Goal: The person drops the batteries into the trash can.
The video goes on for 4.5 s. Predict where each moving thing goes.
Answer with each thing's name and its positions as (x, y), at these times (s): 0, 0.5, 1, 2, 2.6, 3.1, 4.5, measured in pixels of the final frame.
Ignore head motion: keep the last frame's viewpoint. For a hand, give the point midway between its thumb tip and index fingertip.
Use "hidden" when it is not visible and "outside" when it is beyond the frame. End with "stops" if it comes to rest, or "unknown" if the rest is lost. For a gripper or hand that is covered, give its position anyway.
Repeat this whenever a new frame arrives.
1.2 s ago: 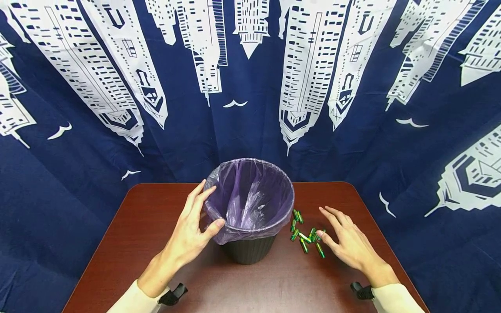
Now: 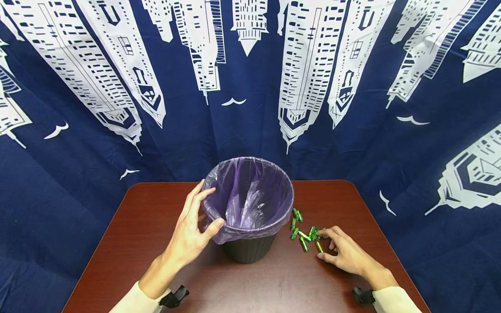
green AA battery: (319, 248) (319, 248) (319, 248) (321, 238) (317, 215) (312, 192) (256, 166)
right hand: (322, 245) (322, 250) (321, 251) (325, 240) (321, 218) (315, 195) (260, 170)

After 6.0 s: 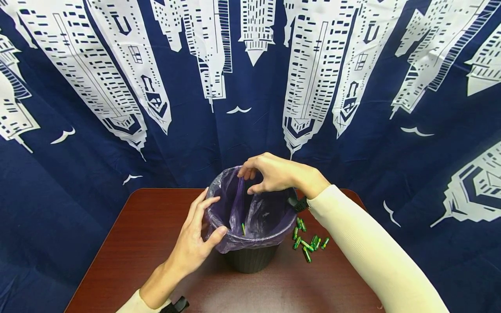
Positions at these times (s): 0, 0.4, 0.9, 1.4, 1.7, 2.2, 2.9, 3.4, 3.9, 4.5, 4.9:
right hand: (249, 185) (253, 185) (258, 184) (272, 181) (283, 178) (301, 177) (313, 188) (315, 199) (320, 213) (324, 231) (325, 240)

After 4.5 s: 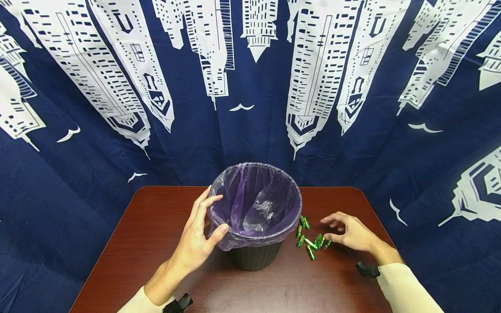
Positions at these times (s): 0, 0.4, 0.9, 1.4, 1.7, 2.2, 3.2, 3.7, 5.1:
green AA battery: (328, 243) (328, 243) (330, 243) (331, 247) (331, 249) (331, 248) (334, 233) (328, 228) (315, 202)
right hand: (328, 229) (329, 239) (332, 245) (334, 248) (334, 251) (333, 250) (337, 234) (332, 229) (319, 204)

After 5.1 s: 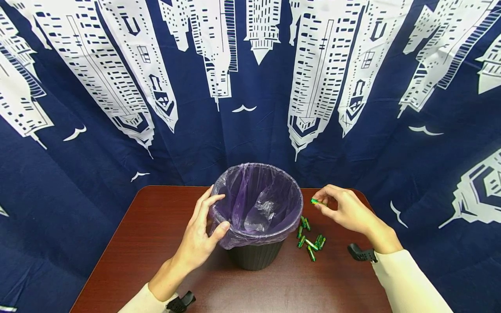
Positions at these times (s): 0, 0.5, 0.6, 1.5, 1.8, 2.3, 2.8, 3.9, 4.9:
green AA battery: (316, 202) (315, 193) (315, 191) (303, 181) (297, 179) (283, 177) (272, 179) (259, 179) (263, 229)
right hand: (320, 204) (319, 197) (319, 194) (308, 183) (301, 181) (288, 179) (276, 179) (263, 181) (271, 181)

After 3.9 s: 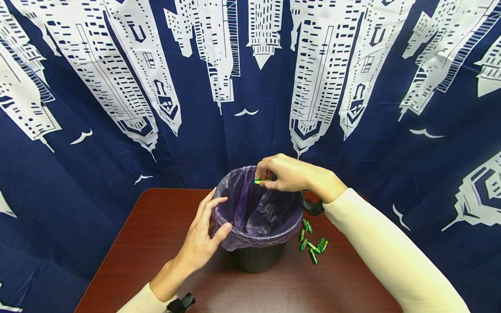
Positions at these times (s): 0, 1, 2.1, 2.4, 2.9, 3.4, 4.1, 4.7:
green AA battery: (261, 182) (265, 230) stops
right hand: (265, 183) (273, 183) (306, 182) (316, 186) (322, 201) (326, 219) (325, 239) (325, 244)

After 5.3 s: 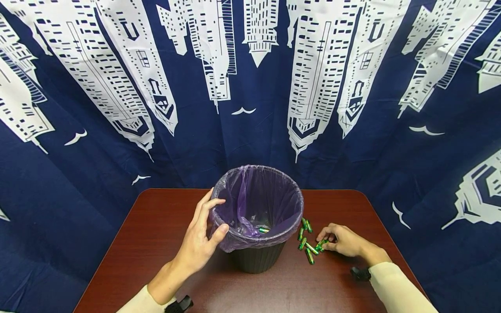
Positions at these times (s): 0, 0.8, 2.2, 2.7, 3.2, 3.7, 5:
green AA battery: (322, 243) (320, 246) (321, 237) (321, 230) (323, 225) (341, 265) (328, 234)
green AA battery: (323, 248) (324, 250) (332, 262) (332, 262) (332, 262) (344, 282) (320, 256)
right hand: (325, 245) (328, 250) (326, 239) (328, 234) (326, 228) (347, 272) (330, 239)

